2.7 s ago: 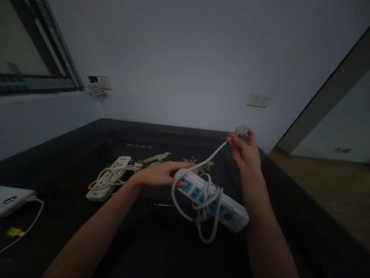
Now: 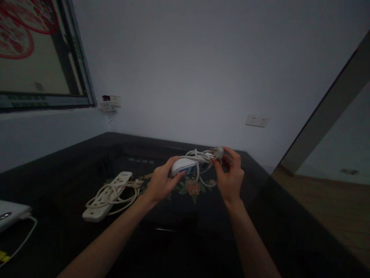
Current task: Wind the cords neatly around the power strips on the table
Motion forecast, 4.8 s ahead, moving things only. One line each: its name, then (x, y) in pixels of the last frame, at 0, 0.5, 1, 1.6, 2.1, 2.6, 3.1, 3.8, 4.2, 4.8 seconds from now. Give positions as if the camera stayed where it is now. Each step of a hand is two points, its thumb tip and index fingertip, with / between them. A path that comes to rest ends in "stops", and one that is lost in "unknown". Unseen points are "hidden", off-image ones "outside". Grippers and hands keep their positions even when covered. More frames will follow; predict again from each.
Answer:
white power strip with blue sockets and cord: (193, 163) (192, 164) (193, 166) (193, 167) (193, 168) (194, 166) (195, 166) (188, 157) (189, 156) (183, 153)
left hand: (184, 172)/(182, 159) (185, 173)/(183, 161) (186, 174)/(185, 162) (185, 174)/(185, 161) (186, 175)/(185, 163) (184, 174)/(183, 162) (184, 178)/(185, 164) (173, 160)/(171, 155) (173, 160)/(172, 158) (168, 160)/(168, 159)
right hand: (213, 160)/(222, 148) (210, 161)/(214, 146) (217, 158)/(223, 149) (210, 163)/(213, 152) (216, 158)/(213, 154) (213, 159)/(221, 155) (214, 163)/(216, 159) (215, 167)/(210, 156) (211, 170)/(206, 160) (193, 173)/(189, 167)

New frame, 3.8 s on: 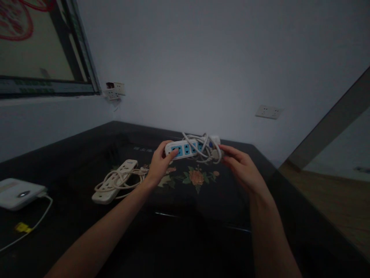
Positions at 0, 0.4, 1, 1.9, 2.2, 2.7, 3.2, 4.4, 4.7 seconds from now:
white power strip with blue sockets and cord: (193, 148) (194, 146) (188, 143) (196, 145) (208, 152) (203, 154) (159, 181) (145, 190) (145, 190)
left hand: (178, 150)/(175, 145) (178, 149)/(176, 148) (173, 149)/(173, 148) (178, 152)/(177, 146) (188, 157)/(185, 149) (189, 170)/(184, 155) (149, 195)/(147, 179) (136, 204)/(134, 202) (137, 206)/(132, 205)
right hand: (222, 158)/(216, 147) (217, 161)/(213, 151) (199, 164)/(195, 158) (213, 163)/(215, 153) (217, 165)/(205, 149) (206, 162)/(204, 157) (164, 180)/(168, 171) (154, 174)/(152, 166) (160, 165)/(158, 163)

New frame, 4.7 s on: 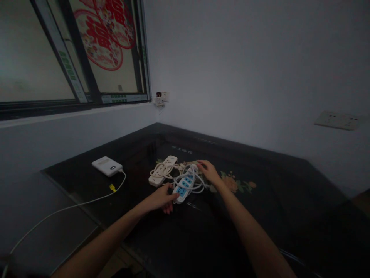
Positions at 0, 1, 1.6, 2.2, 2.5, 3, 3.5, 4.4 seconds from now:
left hand: (181, 194)/(175, 193) (189, 186)/(188, 169) (213, 192)/(212, 194) (230, 251)/(237, 254) (229, 259)/(237, 264) (233, 213)/(240, 213) (239, 245)/(252, 231) unknown
right hand: (198, 165)/(195, 163) (194, 175)/(192, 165) (228, 191)/(223, 184) (228, 223)/(215, 217) (224, 224)/(214, 221) (235, 222)/(224, 210) (218, 258)/(209, 218) (211, 242)/(205, 217)

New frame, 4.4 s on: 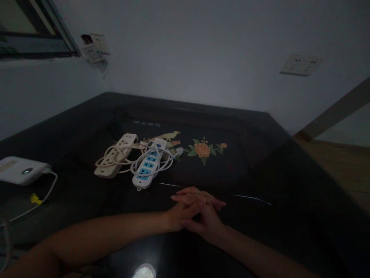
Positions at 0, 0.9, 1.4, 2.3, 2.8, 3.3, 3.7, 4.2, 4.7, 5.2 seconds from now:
right hand: (178, 227)/(172, 198) (176, 230)/(169, 205) (181, 228)/(173, 210) stops

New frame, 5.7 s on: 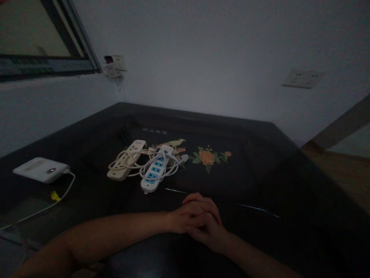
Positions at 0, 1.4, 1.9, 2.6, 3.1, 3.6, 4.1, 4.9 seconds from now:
white power strip with blue sockets and cord: (158, 167) (157, 168) (169, 171) (205, 187) stops
left hand: (213, 222)/(221, 229) (150, 183)/(146, 188) (158, 180)/(156, 185) (187, 197)/(184, 197) (179, 183)/(174, 186) (225, 199)/(221, 199) (229, 203)/(227, 193) (227, 207)/(225, 196)
right hand: (183, 231)/(178, 214) (174, 163)/(173, 158) (189, 164)/(186, 165) (227, 193)/(223, 192) (236, 189)/(233, 185) (240, 193)/(243, 202) (236, 193)/(238, 203) (233, 195)/(236, 206)

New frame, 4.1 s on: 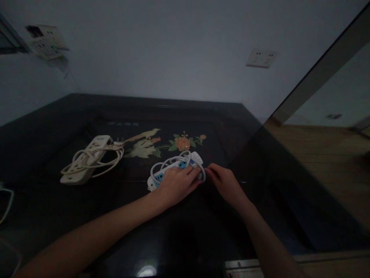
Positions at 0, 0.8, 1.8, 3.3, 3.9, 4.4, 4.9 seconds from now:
white power strip with blue sockets and cord: (175, 169) (173, 171) (172, 171) (174, 184) (174, 184) stops
left hand: (199, 181)/(198, 172) (198, 184)/(196, 175) (173, 193)/(184, 185) (157, 184)/(161, 180) (163, 177)/(159, 186) (166, 183)/(164, 184) (164, 183)/(164, 184)
right hand: (205, 170)/(208, 178) (203, 173)/(205, 181) (201, 175)/(210, 186) (207, 211)/(204, 204) (205, 201)/(203, 197) (198, 196)/(198, 194) (197, 186)/(207, 193)

